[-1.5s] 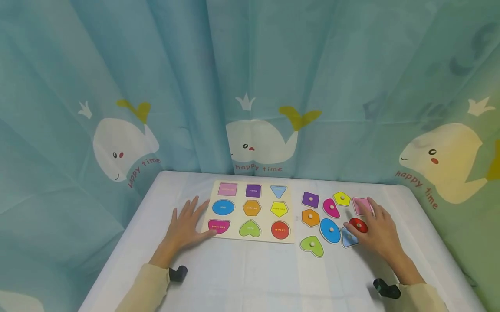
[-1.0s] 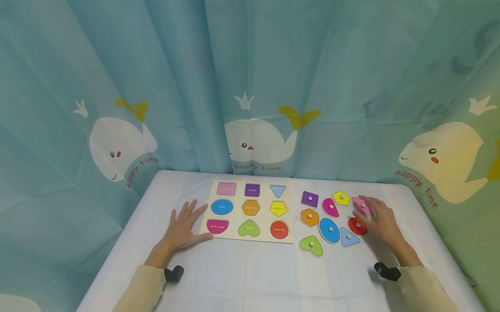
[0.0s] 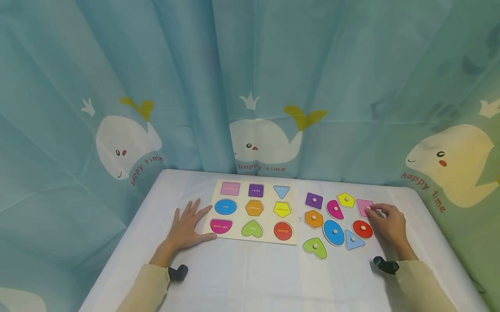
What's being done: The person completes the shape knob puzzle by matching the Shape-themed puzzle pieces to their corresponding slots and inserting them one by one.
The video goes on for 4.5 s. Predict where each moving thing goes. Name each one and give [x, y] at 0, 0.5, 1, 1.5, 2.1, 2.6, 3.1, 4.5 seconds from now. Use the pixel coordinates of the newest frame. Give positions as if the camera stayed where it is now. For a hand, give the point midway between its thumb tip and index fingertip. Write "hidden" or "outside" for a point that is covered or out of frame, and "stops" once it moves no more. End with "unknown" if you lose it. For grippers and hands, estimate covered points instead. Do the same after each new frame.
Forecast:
pink rectangle puzzle piece: [366, 208] [367, 208] [365, 199] [349, 188] [315, 179] [285, 180] [258, 181] [230, 189]
right hand: [372, 210] [372, 211] [371, 201] [354, 189] [320, 180] [289, 181] [262, 182] [230, 190]

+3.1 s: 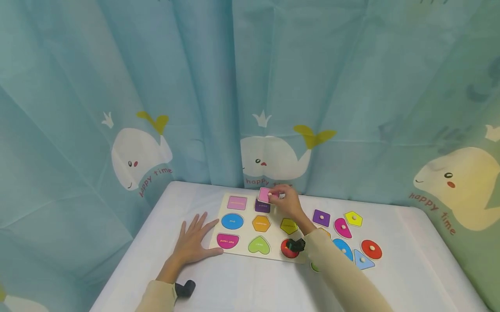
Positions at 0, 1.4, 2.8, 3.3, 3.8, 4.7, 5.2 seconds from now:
pink rectangle puzzle piece: [266, 195] [237, 202] stops
right hand: [269, 196] [237, 202] [249, 195] [266, 194] [291, 194] [322, 207] [321, 213]

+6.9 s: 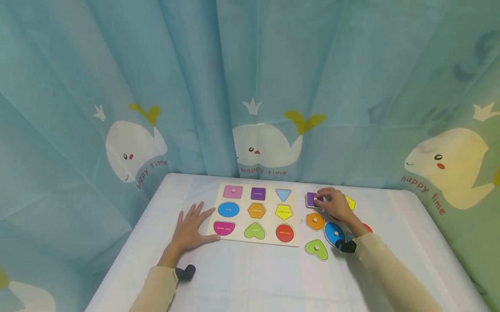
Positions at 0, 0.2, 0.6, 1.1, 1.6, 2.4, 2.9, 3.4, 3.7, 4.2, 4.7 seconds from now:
purple square puzzle piece: [314, 199] [311, 194] [302, 187] [284, 186] [269, 188] [259, 191] stops
right hand: [315, 199] [312, 194] [304, 188] [285, 187] [270, 189] [260, 192] [258, 193] [258, 194] [258, 194] [257, 194] [268, 194]

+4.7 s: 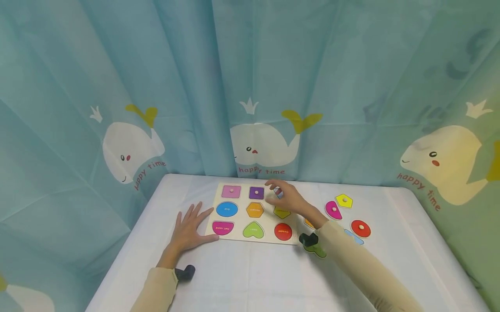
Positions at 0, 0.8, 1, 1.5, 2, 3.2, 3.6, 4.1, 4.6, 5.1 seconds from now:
light blue triangle puzzle piece: [354, 237] [354, 237] [354, 237] [354, 237] [350, 236] [350, 235] [349, 236] [346, 220] [328, 201] [312, 192]
right hand: [266, 193] [312, 208] [326, 215] [347, 231] [353, 239] [354, 240] [353, 238] [350, 221] [332, 201] [313, 192]

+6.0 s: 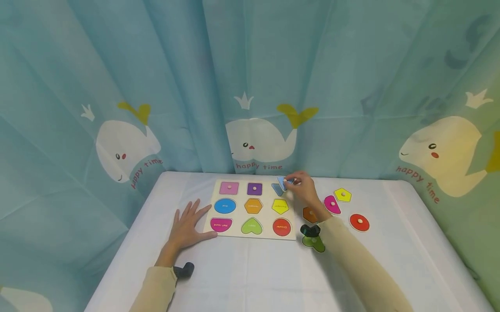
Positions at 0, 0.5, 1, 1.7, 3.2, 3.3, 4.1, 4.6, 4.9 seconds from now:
right hand: [285, 182] [280, 186] [279, 188] [279, 188] [297, 184] [302, 186] [333, 220] [331, 227] [332, 227]

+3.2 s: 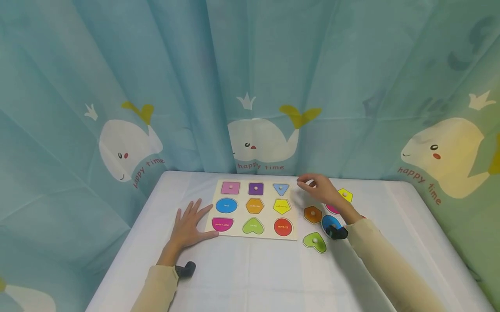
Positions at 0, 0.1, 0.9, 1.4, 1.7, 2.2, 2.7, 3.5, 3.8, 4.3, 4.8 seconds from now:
blue oval puzzle piece: [332, 225] [332, 225] [332, 225] [332, 228] [332, 228] [331, 229] [332, 229] [328, 223] [324, 213] [314, 200] [299, 191]
right hand: [298, 184] [304, 187] [335, 220] [332, 228] [333, 228] [334, 228] [334, 228] [331, 221] [327, 212] [314, 199] [299, 190]

